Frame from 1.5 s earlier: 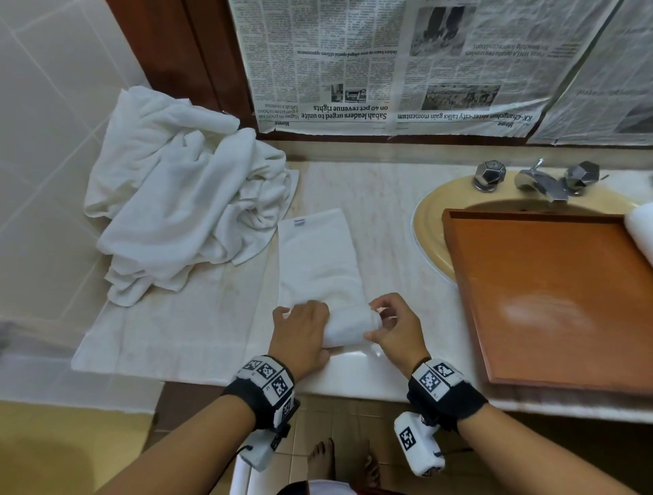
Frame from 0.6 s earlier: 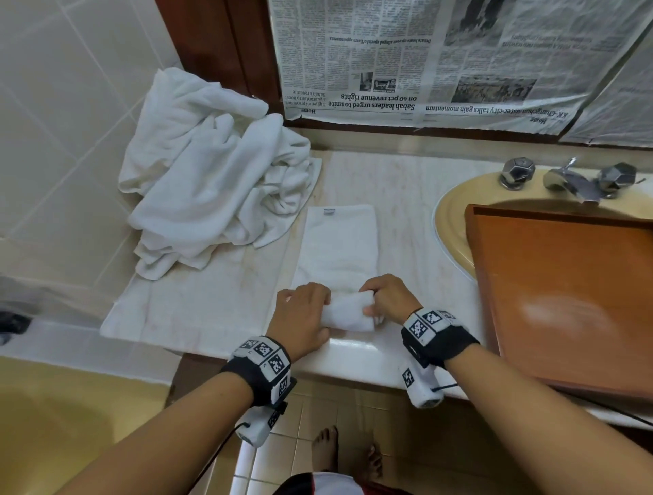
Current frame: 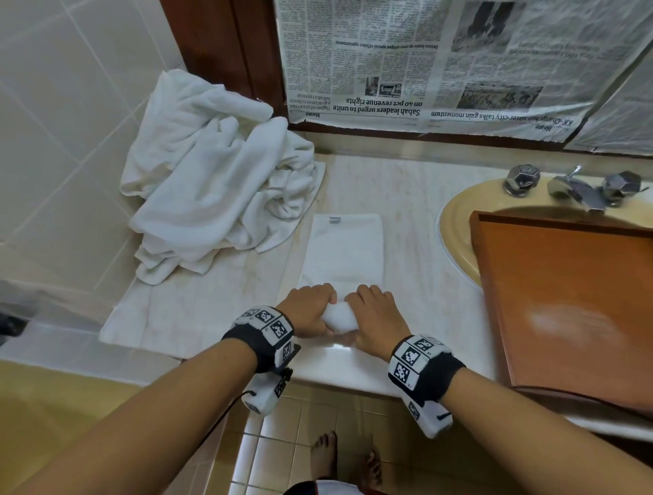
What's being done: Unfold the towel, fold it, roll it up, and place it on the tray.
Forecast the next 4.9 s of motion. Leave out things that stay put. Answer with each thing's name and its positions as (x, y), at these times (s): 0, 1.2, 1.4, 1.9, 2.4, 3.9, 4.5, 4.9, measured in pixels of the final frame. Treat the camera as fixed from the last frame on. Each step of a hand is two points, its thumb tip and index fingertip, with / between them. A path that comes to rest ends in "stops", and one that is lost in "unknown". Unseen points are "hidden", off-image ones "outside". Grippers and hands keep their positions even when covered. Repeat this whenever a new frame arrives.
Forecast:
white towel: (342, 286) (359, 295) (362, 297) (359, 288) (357, 305) (372, 310) (558, 305) outside
left hand: (335, 331)/(333, 301) (356, 319)/(356, 296) (359, 307)/(358, 288) (347, 326)/(353, 285) (347, 304)/(356, 284) (371, 283)/(377, 290) (497, 261)/(492, 248) (564, 291)/(542, 254)
right hand: (347, 339)/(349, 308) (358, 322)/(373, 302) (365, 306)/(374, 303) (350, 302)/(367, 276) (359, 322)/(365, 293) (360, 335)/(387, 311) (556, 309)/(582, 298) outside

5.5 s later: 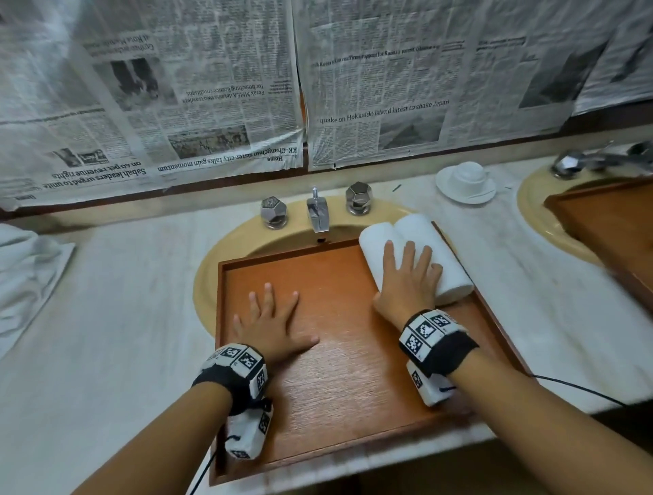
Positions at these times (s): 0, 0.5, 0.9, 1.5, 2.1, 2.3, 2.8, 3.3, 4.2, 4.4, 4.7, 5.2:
white towel: (390, 263) (397, 262) (395, 260) (333, 265) stops
white towel: outside outside outside outside outside outside outside (32, 408) (105, 430) (105, 442) (62, 449) (9, 425)
left hand: (319, 340)/(296, 292) (319, 341)/(297, 292) (314, 341)/(296, 293) (117, 338)/(123, 333) outside outside outside outside (28, 432)/(42, 386) (27, 444)/(41, 417) outside outside
right hand: (381, 288)/(391, 241) (386, 279)/(400, 239) (382, 279)/(396, 241) (165, 324)/(177, 307) (61, 366)/(90, 328) (61, 366)/(89, 328) outside (28, 378)/(27, 354) (140, 370)/(142, 339) (143, 372)/(137, 344) (109, 376)/(123, 340) outside

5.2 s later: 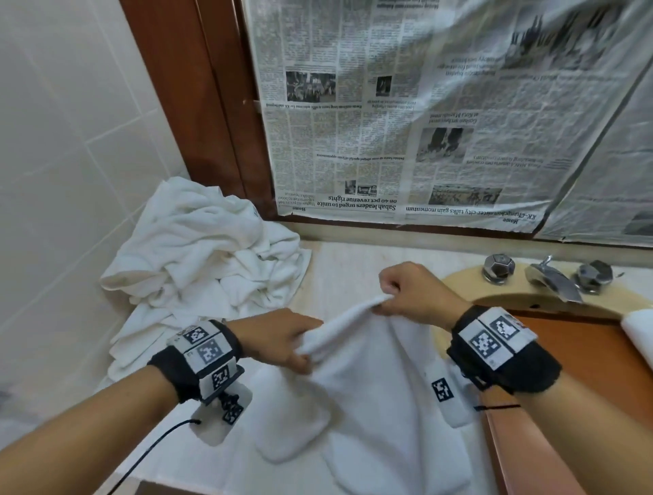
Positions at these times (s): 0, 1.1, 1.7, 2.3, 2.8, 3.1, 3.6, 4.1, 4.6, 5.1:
white towel: (362, 393) (329, 245) (352, 219) (351, 334) (352, 339) (343, 354) (336, 380) (337, 374) (334, 383) (327, 385)
left hand: (312, 367)/(319, 350) (304, 234)/(298, 228) (338, 58)/(328, 5) (280, 341)/(263, 322) (282, 350)/(269, 336) (283, 383)/(282, 376) (268, 391)/(256, 387) (268, 370)/(254, 361) (291, 354)/(280, 348) (289, 348)/(273, 354)
right hand: (377, 303)/(398, 294) (375, 199)/(403, 190) (417, 154)/(406, 148) (401, 353)/(415, 357) (411, 352)/(412, 357) (419, 390)/(416, 388) (430, 419)/(428, 417) (435, 398)/(438, 396) (424, 384)/(438, 387) (421, 393)/(431, 398)

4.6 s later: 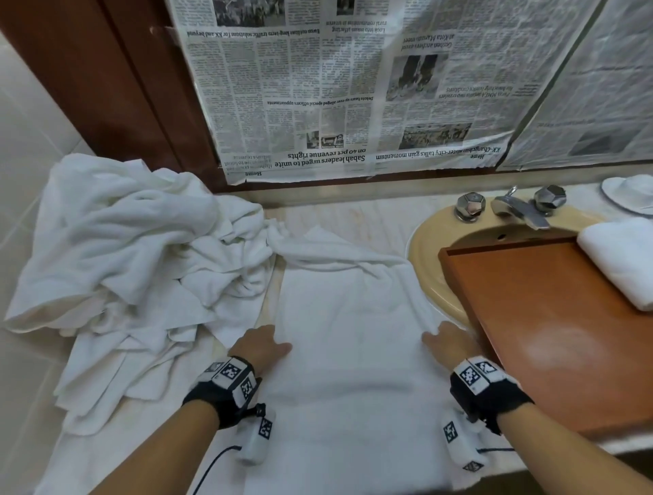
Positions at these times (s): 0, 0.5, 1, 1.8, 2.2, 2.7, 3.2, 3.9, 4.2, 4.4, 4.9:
white towel: (352, 362) (348, 364) (352, 363) (353, 364) (356, 371) (364, 368) (362, 377) (352, 285) (347, 317) (352, 326) (348, 299)
left hand: (290, 340)/(272, 335) (287, 335)/(269, 345) (285, 340)/(268, 349) (285, 336)/(269, 338) (287, 340)/(277, 347) (278, 330)/(275, 327) (279, 318)/(279, 322) (287, 199)/(271, 189) (314, 300)/(307, 272) (319, 312)/(313, 282) (314, 251)/(304, 230)
right hand: (430, 334)/(440, 332) (429, 344)/(438, 345) (430, 342)/(433, 343) (405, 317)/(411, 317) (407, 310)/(417, 314) (434, 319)/(441, 317) (422, 301)/(423, 310) (409, 186)/(418, 182) (372, 279)/(375, 259) (380, 287)/(380, 268) (366, 249)/(374, 227)

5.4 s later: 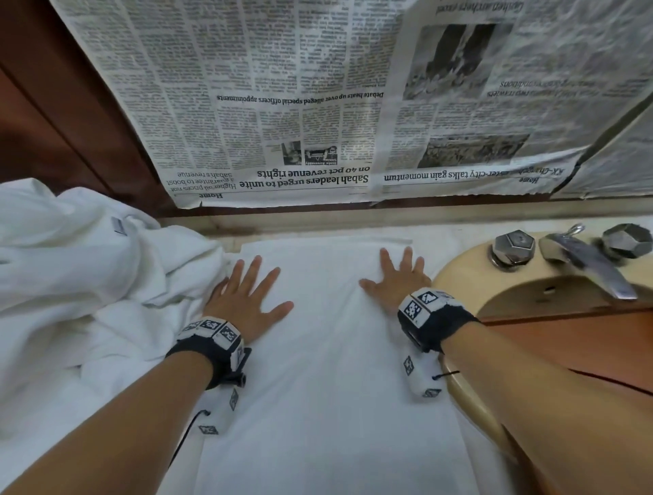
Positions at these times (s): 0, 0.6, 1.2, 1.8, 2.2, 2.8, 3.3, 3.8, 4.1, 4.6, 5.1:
white towel: (332, 362) (328, 372) (335, 386) (335, 449) (326, 465) (321, 489) (351, 474) (340, 458) (337, 457) (360, 448) (341, 475)
left hand: (291, 303)/(278, 268) (288, 306)/(276, 270) (296, 305)/(281, 281) (250, 422)/(237, 372) (242, 483)/(227, 420) outside/(252, 491) (390, 464)/(381, 440) (471, 433)/(434, 424) (471, 445)/(431, 417) (465, 418)/(457, 433) (290, 467)/(285, 479)
right hand: (361, 276)/(385, 250) (343, 308)/(370, 281) (351, 308)/(369, 271) (370, 400)/(391, 355) (402, 473)/(427, 418) outside/(401, 488) (441, 370)/(446, 382) (428, 288)/(443, 293) (415, 298)/(416, 290) (431, 266)/(444, 276) (296, 350)/(302, 327)

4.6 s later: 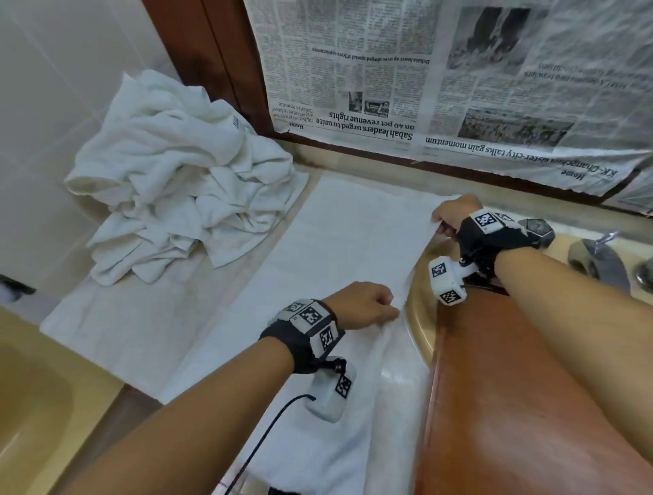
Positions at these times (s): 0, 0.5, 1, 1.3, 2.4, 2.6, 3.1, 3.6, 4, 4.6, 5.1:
white towel: (321, 306) (305, 323) (285, 327) (292, 318) (311, 291) (309, 288) (307, 290) (313, 288) (315, 285) (320, 286) (304, 306)
left hand: (395, 311)/(383, 314) (275, 292)/(271, 302) (249, 321)/(244, 326) (263, 303)/(259, 309) (277, 250)/(273, 258) (277, 250)/(272, 257) (278, 250)/(274, 258) (299, 217)/(291, 225) (298, 218)/(286, 215) (299, 287)/(292, 256) (279, 305)/(288, 275)
right hand: (436, 221)/(440, 228) (309, 238)/(321, 231) (297, 294)/(306, 273) (306, 270)/(312, 266) (351, 206)/(362, 206) (345, 208)/(352, 193) (287, 254)/(301, 223) (308, 240)/(314, 213) (306, 242)/(311, 217) (339, 220)/(346, 199) (303, 275)/(323, 246)

